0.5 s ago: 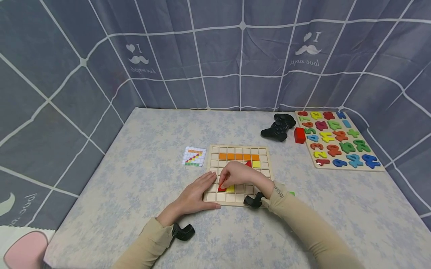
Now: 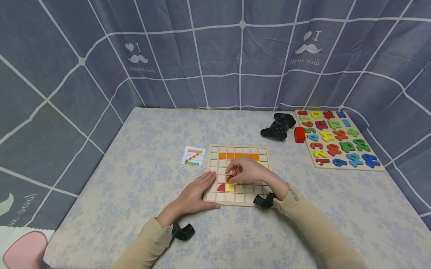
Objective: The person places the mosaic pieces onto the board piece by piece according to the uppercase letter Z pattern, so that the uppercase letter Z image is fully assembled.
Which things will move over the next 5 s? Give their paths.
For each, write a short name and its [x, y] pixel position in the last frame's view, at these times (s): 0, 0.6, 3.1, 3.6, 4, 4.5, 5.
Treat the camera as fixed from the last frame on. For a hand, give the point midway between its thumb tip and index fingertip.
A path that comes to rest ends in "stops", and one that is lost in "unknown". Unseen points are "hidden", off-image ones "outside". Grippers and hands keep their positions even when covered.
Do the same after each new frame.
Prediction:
green square tile: hidden [280, 187] [280, 187] [280, 186] [278, 181] [237, 188] [221, 197]
right hand: [226, 179] [262, 172] [277, 186] [278, 186] [275, 181] [234, 185] [218, 194]

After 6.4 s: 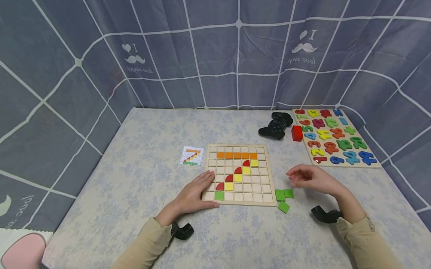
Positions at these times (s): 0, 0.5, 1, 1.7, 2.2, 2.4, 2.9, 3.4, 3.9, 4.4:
green square tile: [289, 194] [289, 194] [288, 193] [290, 192] [286, 187] [273, 186] [236, 191] [229, 196] stops
right hand: [288, 181] [288, 190] [288, 192] [289, 194] [287, 186] [274, 184] [237, 189] [230, 194] [255, 189] [275, 189]

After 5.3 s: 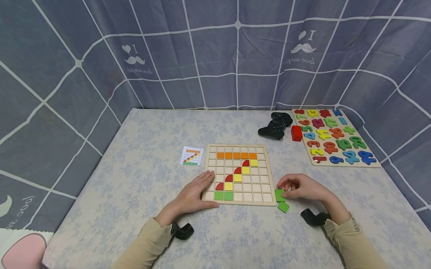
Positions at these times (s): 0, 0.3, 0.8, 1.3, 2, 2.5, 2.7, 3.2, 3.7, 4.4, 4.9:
green square tile: [279, 194] [281, 194] [281, 191] [270, 187] [239, 196] stops
right hand: [278, 192] [278, 194] [278, 192] [269, 187] [237, 195] [248, 192] [257, 191] [272, 188] [276, 188] [278, 192] [283, 194]

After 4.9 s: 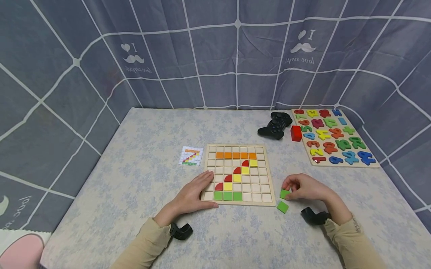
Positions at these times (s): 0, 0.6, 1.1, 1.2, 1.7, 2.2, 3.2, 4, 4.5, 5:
green square tile: [285, 194] [268, 193] [248, 197] stops
green square tile: [283, 207] [283, 207] [283, 207] [283, 207] [283, 207] [283, 207] [282, 207] [282, 206] [284, 198] [282, 193]
right hand: [282, 195] [266, 191] [246, 194] [246, 194] [264, 191] [277, 193] [279, 202] [279, 207] [281, 201] [280, 195]

